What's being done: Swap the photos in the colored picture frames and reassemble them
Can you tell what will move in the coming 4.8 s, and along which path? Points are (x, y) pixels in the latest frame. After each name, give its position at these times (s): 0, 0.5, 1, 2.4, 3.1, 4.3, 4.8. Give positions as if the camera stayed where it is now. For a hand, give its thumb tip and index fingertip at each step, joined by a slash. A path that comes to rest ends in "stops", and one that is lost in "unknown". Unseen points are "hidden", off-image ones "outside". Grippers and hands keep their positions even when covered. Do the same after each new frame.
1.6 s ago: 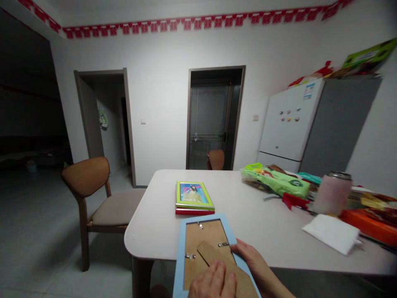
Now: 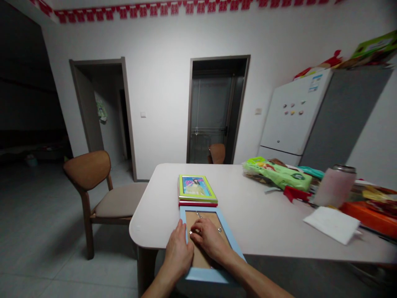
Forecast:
light blue picture frame: (208, 244) (208, 241) (207, 240) (217, 241) (222, 242) stops
brown backing board of blue frame: (208, 243) (208, 243) (208, 243) (165, 235) (158, 235) stops
pink couple photo with cream back: hidden hidden hidden (215, 237) (192, 226) (189, 208) (224, 241)
left hand: (188, 242)/(185, 223) (188, 241)/(186, 221) (188, 240)/(185, 221) (149, 227)/(147, 215) (182, 230)/(181, 214) (189, 227)/(189, 211) (203, 258)/(196, 234)
right hand: (194, 232)/(192, 231) (200, 215)/(197, 212) (215, 259)/(210, 257) (234, 231)/(232, 217) (237, 227)/(234, 217) (202, 215)/(200, 208) (236, 227)/(230, 214)

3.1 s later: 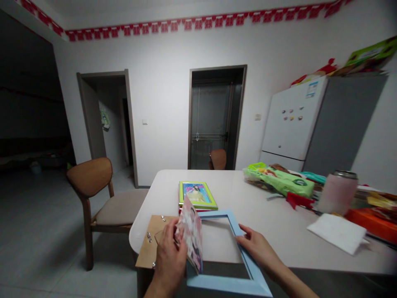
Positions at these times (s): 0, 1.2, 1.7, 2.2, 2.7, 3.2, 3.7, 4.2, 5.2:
light blue picture frame: (222, 250) (218, 251) (218, 251) (218, 251) (218, 251) (218, 251) (217, 248) (217, 248) (214, 246)
brown backing board of blue frame: (155, 242) (155, 242) (155, 242) (155, 242) (163, 241) (174, 233) (217, 247) (216, 247) (214, 243)
pink couple photo with cream back: (192, 234) (189, 215) (225, 250) (218, 250) (219, 247) (265, 225) stops
left hand: (181, 238)/(180, 221) (188, 234)/(188, 218) (203, 268)/(196, 242) outside/(211, 257) (159, 279)/(162, 240) (166, 260)/(165, 239) (208, 277)/(212, 266) (218, 295)/(213, 267) (215, 296)/(209, 258)
right hand: (237, 235)/(235, 225) (201, 222)/(199, 215) (236, 235)/(231, 222) (225, 235)/(222, 229) (194, 244)/(192, 234) (190, 257)/(183, 237) (238, 272)/(228, 254) (231, 240)/(225, 239) (222, 269)/(212, 264)

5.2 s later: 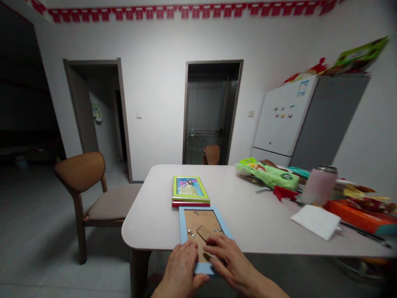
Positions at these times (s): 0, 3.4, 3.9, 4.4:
light blue picture frame: (205, 237) (253, 218) stops
lime green picture frame: (190, 189) (189, 187) (189, 203) (205, 238)
photo of woman in yellow dress with cream back: (189, 188) (189, 188) (189, 203) hidden
left hand: (204, 282)/(199, 248) (205, 217)/(200, 209) (188, 212)/(188, 209) (214, 269)/(218, 251)
right hand: (211, 257)/(202, 254) (205, 203)/(202, 195) (193, 225)/(192, 213) (222, 230)/(211, 228)

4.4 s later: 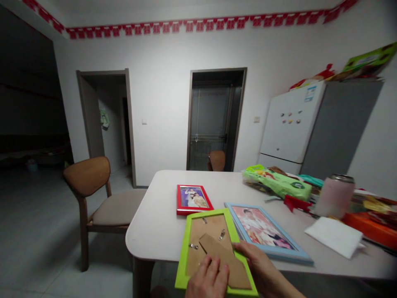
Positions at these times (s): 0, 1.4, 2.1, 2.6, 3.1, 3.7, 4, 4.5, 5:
lime green picture frame: (213, 251) (202, 252) (204, 253) (201, 244) (208, 266) (207, 247) (213, 248) (212, 243) (211, 245)
brown backing board of green frame: (213, 249) (203, 251) (203, 251) (201, 241) (188, 230) (158, 240) (162, 240) (153, 238) (153, 238)
photo of woman in yellow dress with cream back: hidden hidden hidden hidden hidden (209, 244) (209, 244) (204, 230) (180, 242)
left hand: (223, 286)/(227, 266) outside/(200, 262) outside/(202, 263) (203, 290)/(200, 264) (177, 231)/(174, 221) (144, 239)/(143, 229) (145, 241)/(147, 226) (216, 255)/(222, 230) (162, 253)/(161, 238)
right hand: (230, 243)/(219, 239) (195, 224)/(193, 224) (192, 239)/(189, 237) (214, 257)/(208, 242) (200, 241)/(196, 227) (225, 242)/(224, 227) (230, 240)/(228, 224) (223, 231)/(226, 215) unknown

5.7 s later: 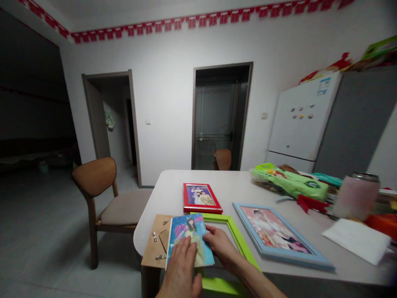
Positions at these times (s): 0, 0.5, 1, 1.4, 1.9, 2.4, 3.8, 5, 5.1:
lime green picture frame: (226, 251) (226, 251) (226, 251) (226, 251) (226, 251) (226, 251) (216, 246) (212, 245) (212, 246)
brown backing board of green frame: (159, 241) (159, 241) (159, 241) (159, 241) (167, 240) (184, 240) (211, 246) stops
photo of woman in yellow dress with cream back: (189, 240) (208, 232) (224, 245) (222, 246) (219, 244) (220, 237) hidden hidden hidden
left hand: (194, 277)/(197, 244) (199, 234)/(197, 221) (209, 280)/(210, 251) (215, 285)/(217, 260) (156, 277)/(159, 243) (181, 273)/(181, 243) (220, 294)/(213, 261) (216, 292)/(210, 266) (217, 293)/(210, 271)
right hand: (200, 236)/(194, 226) (220, 228)/(213, 219) (234, 230)/(224, 224) (227, 230)/(230, 234) (198, 238)/(197, 229) (207, 263)/(196, 239) (229, 256)/(220, 254) (205, 240)/(201, 245) (201, 242)/(201, 248)

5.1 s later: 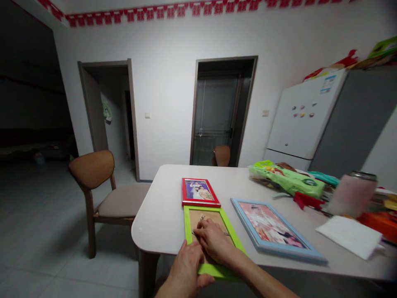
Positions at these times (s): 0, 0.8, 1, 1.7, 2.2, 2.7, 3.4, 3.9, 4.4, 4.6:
lime green picture frame: (212, 240) (211, 248) (210, 247) (219, 248) (256, 219) (276, 217) (275, 224) stops
brown backing board of green frame: (211, 238) (211, 238) (211, 238) (223, 247) hidden hidden hidden hidden hidden hidden
photo of woman in yellow dress with cream back: hidden hidden hidden hidden (259, 215) (276, 216) (275, 223) stops
red picture frame with purple photo: (200, 191) (200, 191) (200, 191) (200, 191) (200, 191) (200, 191) (199, 190) (202, 207) (216, 239) (215, 242)
left hand: (213, 284)/(207, 263) outside/(207, 259) outside/(205, 255) (229, 294)/(229, 263) (253, 226)/(237, 205) (262, 231)/(259, 213) unknown
right hand: (199, 235)/(198, 241) (199, 215)/(202, 218) (200, 214)/(203, 215) (227, 212)/(225, 215) (261, 225)/(255, 214) (290, 215)/(287, 209) (207, 207)/(203, 201) (216, 206)/(212, 197) (234, 233)/(222, 223) (233, 239)/(224, 228)

